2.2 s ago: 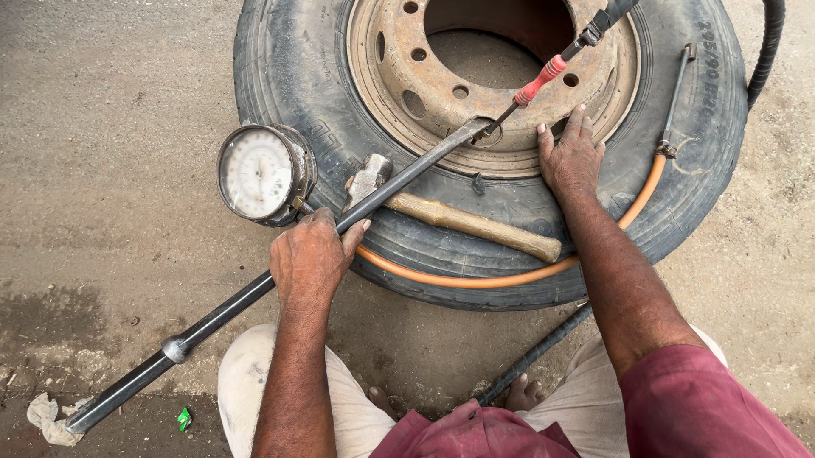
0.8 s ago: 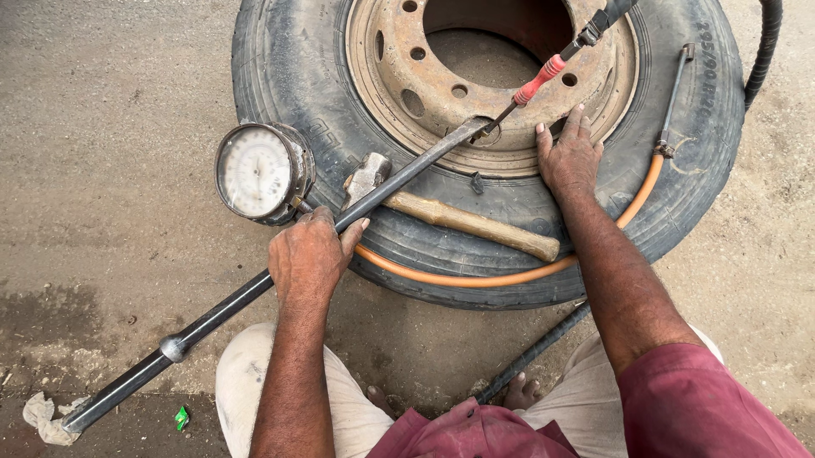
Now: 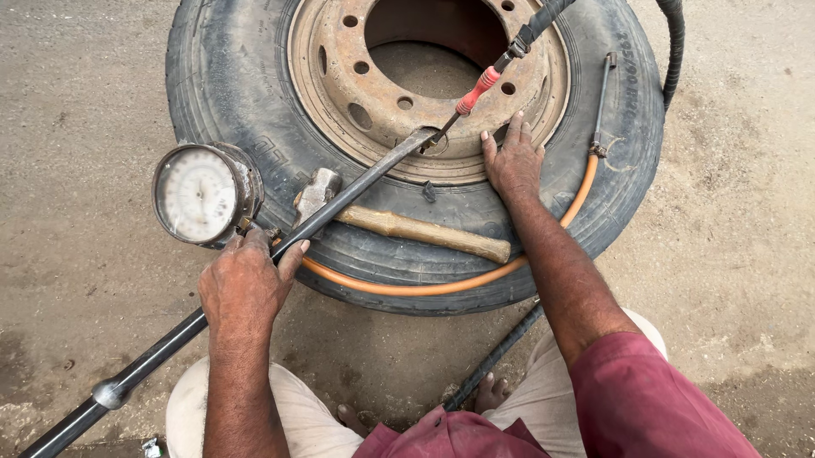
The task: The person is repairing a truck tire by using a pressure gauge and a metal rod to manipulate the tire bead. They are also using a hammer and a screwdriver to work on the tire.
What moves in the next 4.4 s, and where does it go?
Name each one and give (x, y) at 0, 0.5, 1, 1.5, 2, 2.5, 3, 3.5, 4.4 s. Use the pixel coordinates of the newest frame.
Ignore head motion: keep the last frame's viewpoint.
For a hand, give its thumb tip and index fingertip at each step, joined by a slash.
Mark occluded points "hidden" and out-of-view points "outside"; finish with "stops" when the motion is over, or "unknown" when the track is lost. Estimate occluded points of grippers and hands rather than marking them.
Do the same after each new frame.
long metal tire lever rod: (229, 299) (224, 305) (240, 293) (247, 287) (247, 284) (246, 285) (240, 294) (236, 297) (228, 304)
left hand: (305, 251)/(264, 250) (307, 253)/(268, 266) (311, 252)/(274, 270) (313, 251)/(274, 266) (311, 250)/(274, 264) (312, 252)/(275, 265) (314, 252)/(275, 259) (314, 252)/(276, 262) (312, 251)/(277, 270)
right hand: (484, 135)/(522, 114) (485, 134)/(522, 113) (488, 135)/(525, 114) (490, 137)/(528, 116) (489, 137)/(527, 116) (489, 136)/(527, 115) (490, 136)/(526, 115) (493, 136)/(528, 118) (479, 51)/(466, 68)

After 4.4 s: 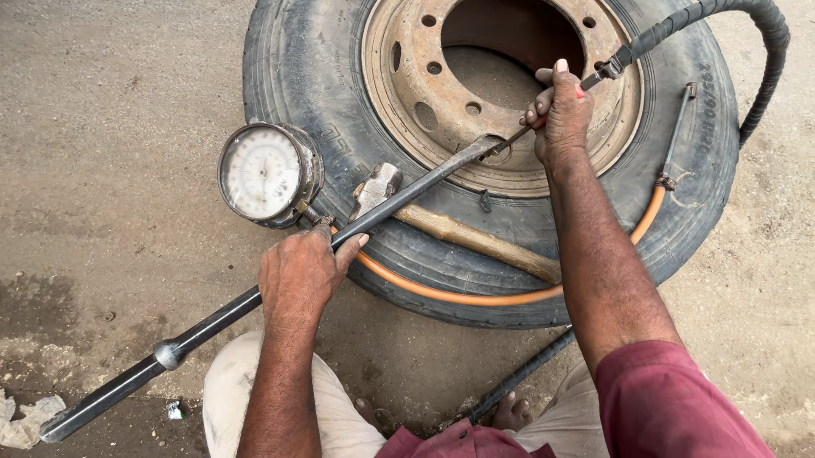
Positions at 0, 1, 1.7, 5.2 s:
long metal tire lever rod: (276, 286) (294, 274) (294, 271) (290, 266)
left hand: (365, 245)/(326, 258) (362, 246)/(322, 251) (362, 245)/(322, 253) (344, 246)/(317, 229)

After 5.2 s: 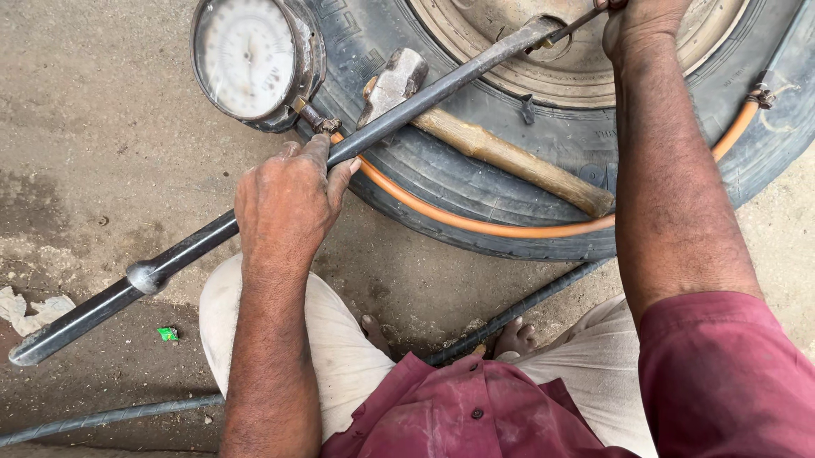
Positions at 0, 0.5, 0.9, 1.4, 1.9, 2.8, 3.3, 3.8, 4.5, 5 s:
long metal tire lever rod: (290, 190) (293, 196) (295, 195) (292, 196) (293, 195) (294, 197) (292, 196) (291, 200) (288, 202) (283, 207)
left hand: (356, 167)/(322, 142) (364, 168)/(328, 159) (369, 164)/(329, 168) (371, 164)/(330, 166) (371, 163)/(331, 163) (374, 162)/(333, 164) (374, 163)/(333, 165) stops

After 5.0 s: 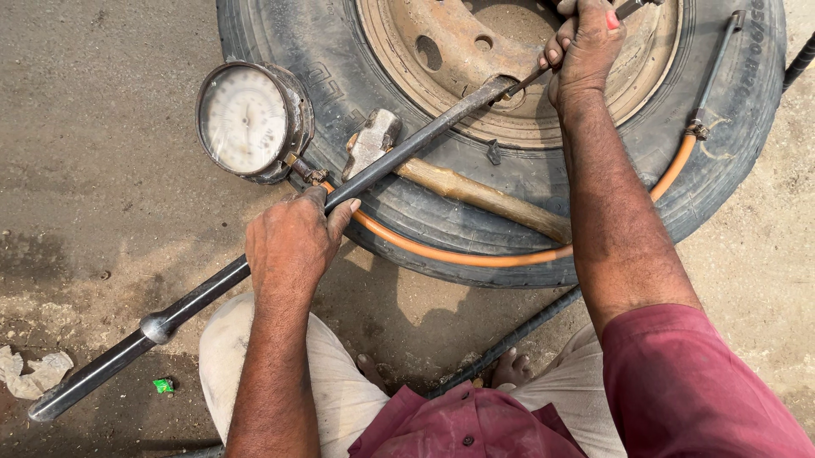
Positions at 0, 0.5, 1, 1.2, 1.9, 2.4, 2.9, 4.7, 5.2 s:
long metal tire lever rod: (278, 246) (274, 249) (272, 253) (252, 257) (271, 248) (271, 249) (270, 247) (274, 246) (326, 202)
red-handled air inflator nozzle on black hose: (581, 41) (584, 40) (587, 39) (524, 51) (589, 32) (585, 37) (586, 34) (583, 33) hidden
left hand: (357, 208)/(323, 210) (357, 210)/(321, 210) (353, 210)/(316, 211) (325, 227)/(288, 224) (355, 208)/(319, 206) (357, 209)/(321, 216) (356, 207)/(320, 212) (355, 208)/(316, 221) (369, 195)/(340, 200)
right hand: outside/(567, 17) outside/(568, 13) outside/(563, 14) (531, 9)/(513, 31) outside/(569, 9) outside/(568, 12) outside/(569, 12) outside/(576, 2) unknown

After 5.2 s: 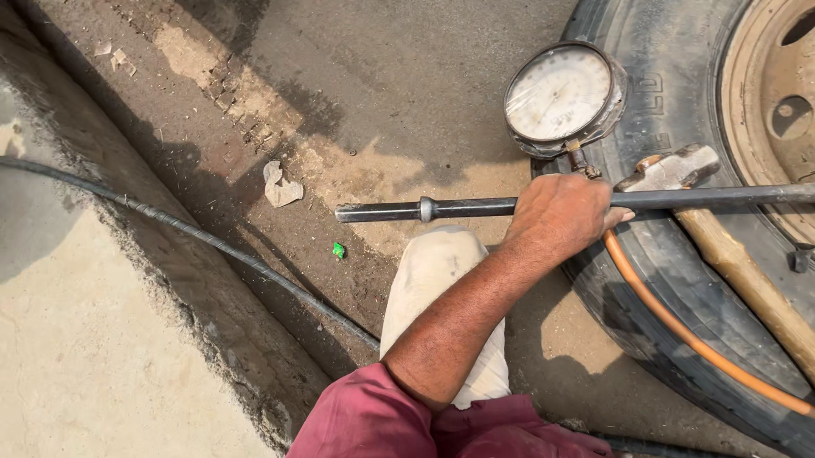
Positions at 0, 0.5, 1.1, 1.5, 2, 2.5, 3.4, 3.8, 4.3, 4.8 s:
long metal tire lever rod: (579, 201) (568, 204) (539, 206) (538, 208) (538, 209) stops
left hand: (630, 218)/(591, 207) (625, 224)/(587, 212) (622, 219)/(578, 206) (622, 221)/(574, 208) stops

